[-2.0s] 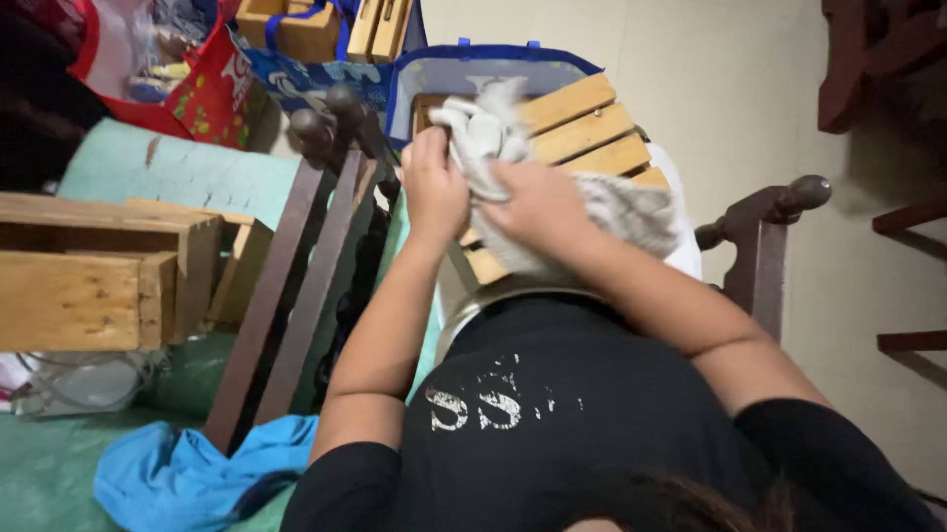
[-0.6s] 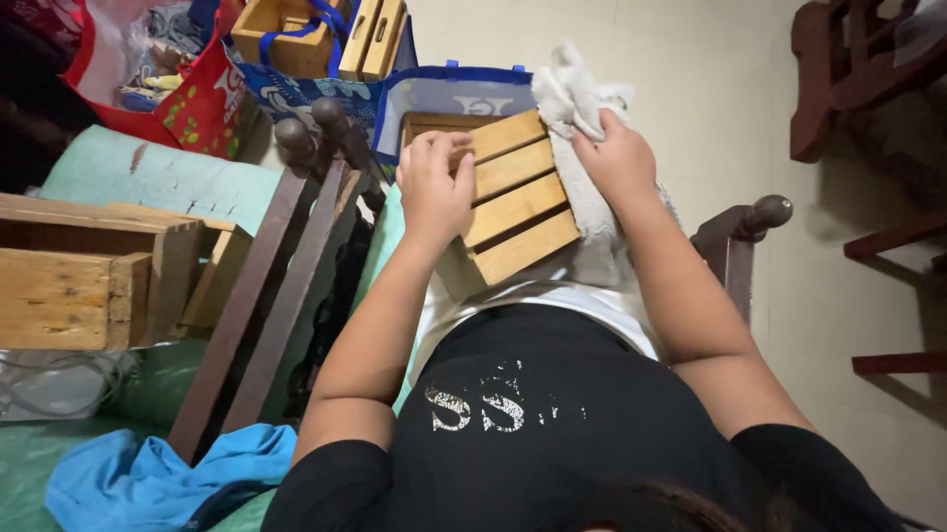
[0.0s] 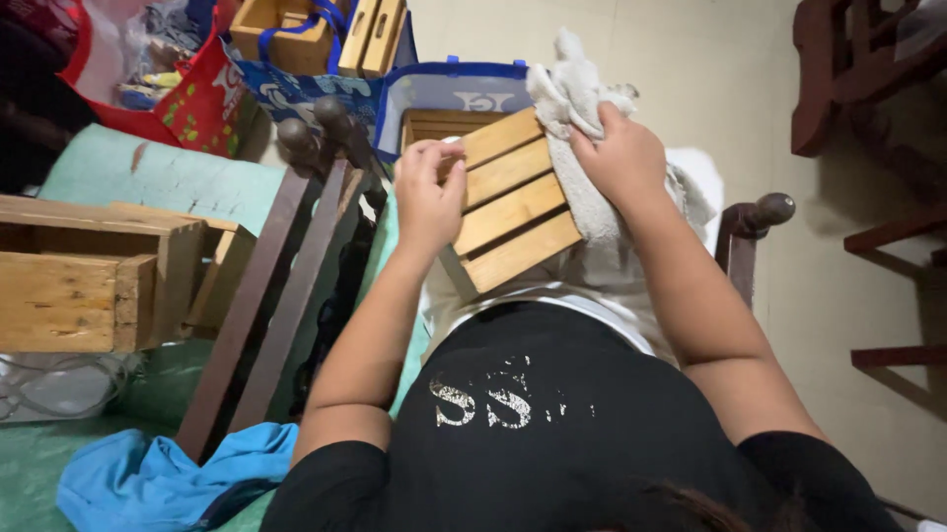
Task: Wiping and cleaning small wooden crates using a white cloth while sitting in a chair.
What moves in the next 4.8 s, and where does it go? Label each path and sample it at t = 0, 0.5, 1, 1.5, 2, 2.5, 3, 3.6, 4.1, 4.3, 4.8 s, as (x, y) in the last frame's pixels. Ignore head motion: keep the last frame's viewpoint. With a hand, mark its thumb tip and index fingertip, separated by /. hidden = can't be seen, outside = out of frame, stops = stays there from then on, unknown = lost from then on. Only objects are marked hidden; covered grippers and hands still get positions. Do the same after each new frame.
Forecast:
slatted wooden crate: (521, 192) (509, 197) (491, 197) (495, 202) stops
white cloth: (589, 151) (510, 197) (493, 201) (556, 157) (519, 198) stops
left hand: (459, 166)/(458, 156) (414, 181)/(409, 161) (391, 178)/(374, 153) (408, 176)/(392, 164) (415, 167)/(400, 153) stops
right hand: (571, 131)/(598, 124) (461, 225)/(480, 194) (453, 237)/(462, 200) (526, 170)/(546, 152) (472, 222)/(492, 193) (473, 222)/(492, 193) (478, 222)/(495, 192) (477, 222)/(494, 191) (477, 225)/(494, 193) (477, 224)/(496, 195) (478, 223)/(490, 186)

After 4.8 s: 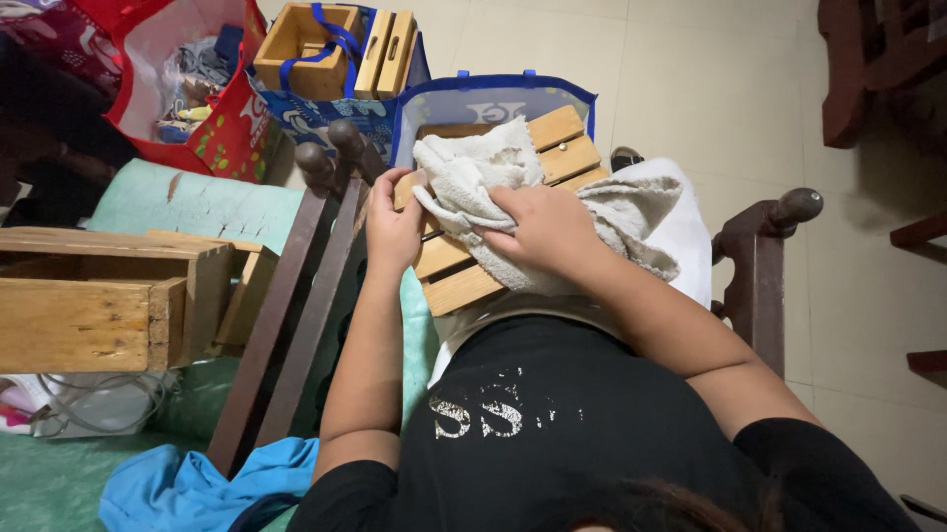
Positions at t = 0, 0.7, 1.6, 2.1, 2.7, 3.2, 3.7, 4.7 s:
slatted wooden crate: (506, 210) (506, 209) (508, 210) (509, 210) (510, 216) (505, 211) (499, 220) (536, 183)
white cloth: (518, 202) (518, 202) (521, 203) (522, 203) (563, 182) (586, 171) (575, 175) (657, 152)
left hand: (422, 188)/(408, 171) (422, 187)/(408, 171) (421, 188)/(408, 170) (423, 187)/(409, 171) (431, 180)/(418, 168) (443, 172)/(429, 155) (424, 171)/(417, 158) (405, 190)/(413, 186)
right hand: (480, 232)/(490, 195) (480, 231)/(494, 198) (480, 232)/(494, 198) (484, 234)/(497, 202) (515, 181)/(536, 160) (572, 148)/(591, 136) (561, 154)/(573, 136) (590, 129)/(589, 117)

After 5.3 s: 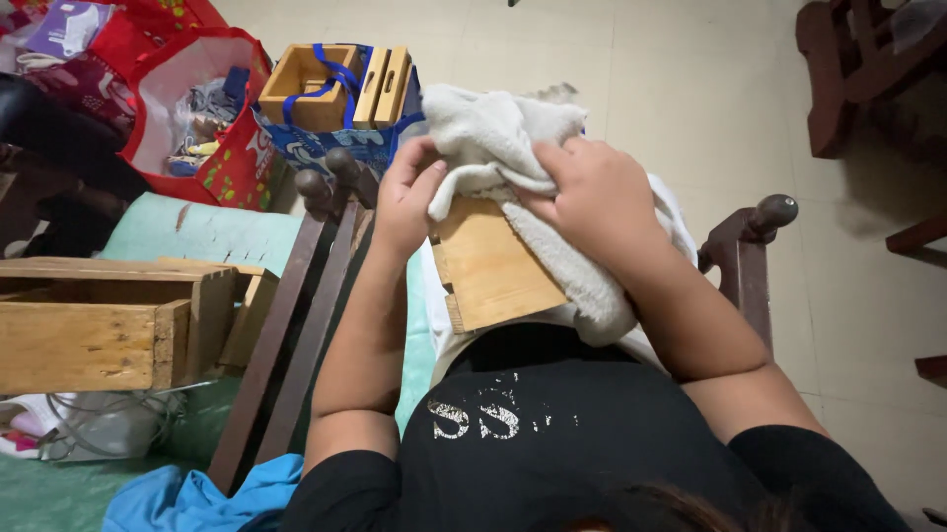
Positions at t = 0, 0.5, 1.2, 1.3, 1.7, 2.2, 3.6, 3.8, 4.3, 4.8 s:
slatted wooden crate: (503, 244) (512, 235) (507, 233) (510, 243) (513, 246) (409, 241) (495, 238) (495, 242) (507, 232) (500, 237)
white cloth: (540, 185) (483, 234) (546, 166) (524, 180) (525, 167) (551, 246) (524, 201) (562, 179) (530, 203) (573, 185)
left hand: (442, 163)/(444, 143) (437, 168)/(439, 152) (417, 170)/(432, 156) (430, 170)/(446, 154) (430, 177)/(435, 163) (292, 224)/(333, 200) (412, 196)/(424, 185) (422, 191)/(432, 178) (440, 197)/(433, 178) (436, 209)/(423, 177)
right hand: (508, 194)/(534, 158) (495, 269)/(489, 229) (533, 146)/(539, 117) (518, 178)/(515, 148) (515, 155)/(506, 115) (509, 217)/(499, 220) (501, 203)/(505, 179) (544, 151)/(558, 136) (486, 195)/(493, 172) (553, 157)/(574, 145)

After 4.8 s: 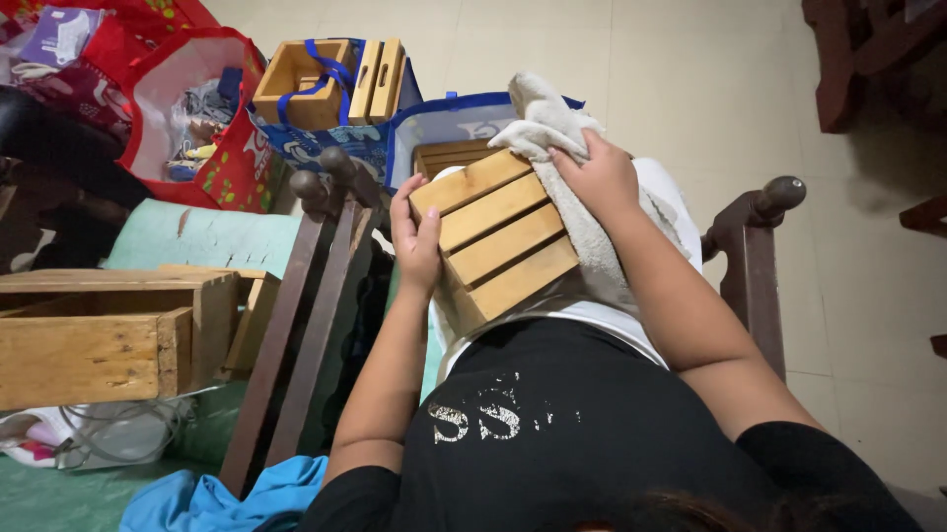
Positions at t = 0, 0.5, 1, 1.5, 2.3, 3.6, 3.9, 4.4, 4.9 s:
left hand: (433, 210)/(419, 178) (432, 216)/(419, 183) (431, 218)/(418, 185) (431, 217)/(418, 183) (430, 218)/(417, 183) (431, 218)/(418, 184) (431, 218)/(418, 184) (422, 329)/(421, 342) (452, 343)/(452, 338)

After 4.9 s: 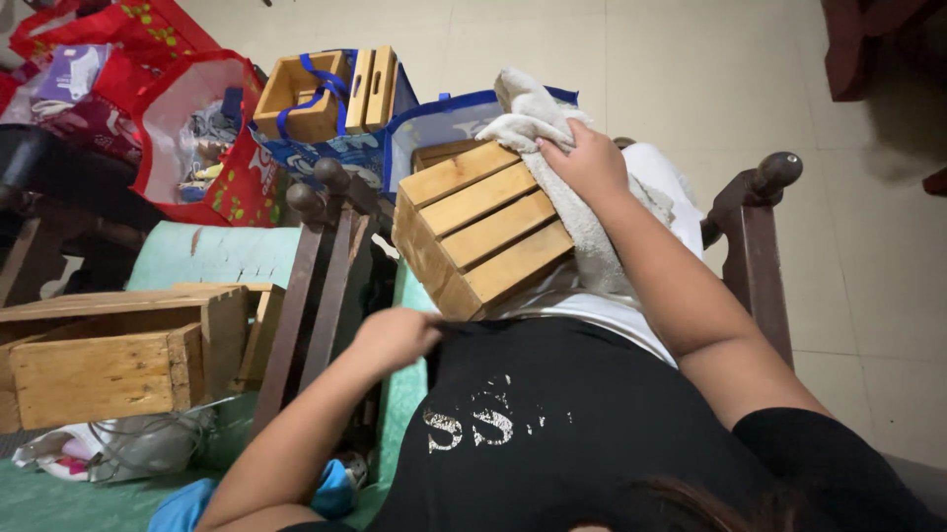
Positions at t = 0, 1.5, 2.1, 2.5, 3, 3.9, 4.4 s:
white cloth: (565, 170) (540, 169) (538, 169) (535, 166) (529, 186) (527, 182) (491, 198)
left hand: (441, 339)/(442, 334) (615, 309)/(599, 304) (627, 298)/(619, 295) (600, 304)/(595, 299) (492, 318)/(505, 297) (347, 210)/(351, 209) (415, 198)/(400, 175)
right hand: (539, 141)/(559, 130) (499, 149)/(519, 131) (495, 148)/(516, 132) (495, 150)/(517, 133) (486, 162)/(507, 139) (487, 164)/(506, 142) (470, 249)/(466, 224)

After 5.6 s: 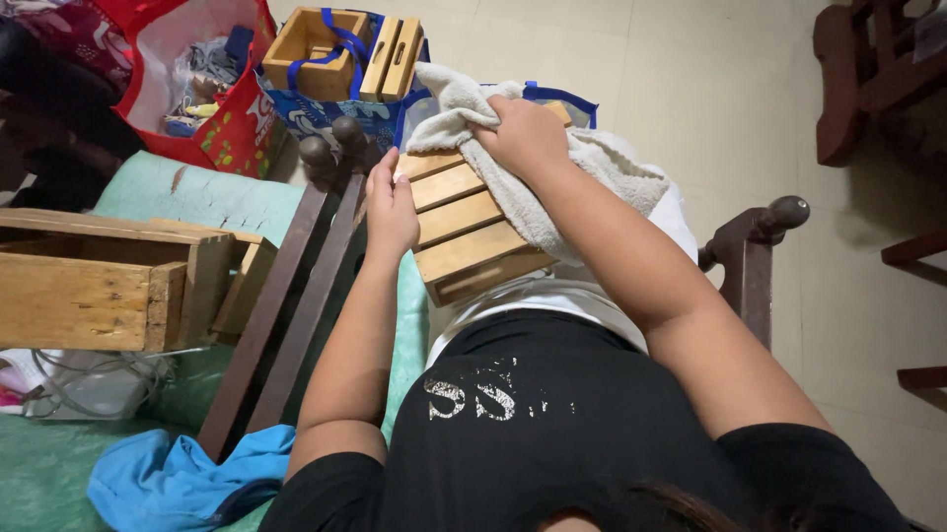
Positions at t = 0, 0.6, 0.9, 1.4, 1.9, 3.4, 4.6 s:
left hand: (401, 177)/(394, 150) (402, 176)/(395, 151) (402, 176)/(396, 151) (403, 176)/(395, 151) (403, 174)/(388, 149) (403, 175)/(384, 148) (421, 177)/(379, 143)

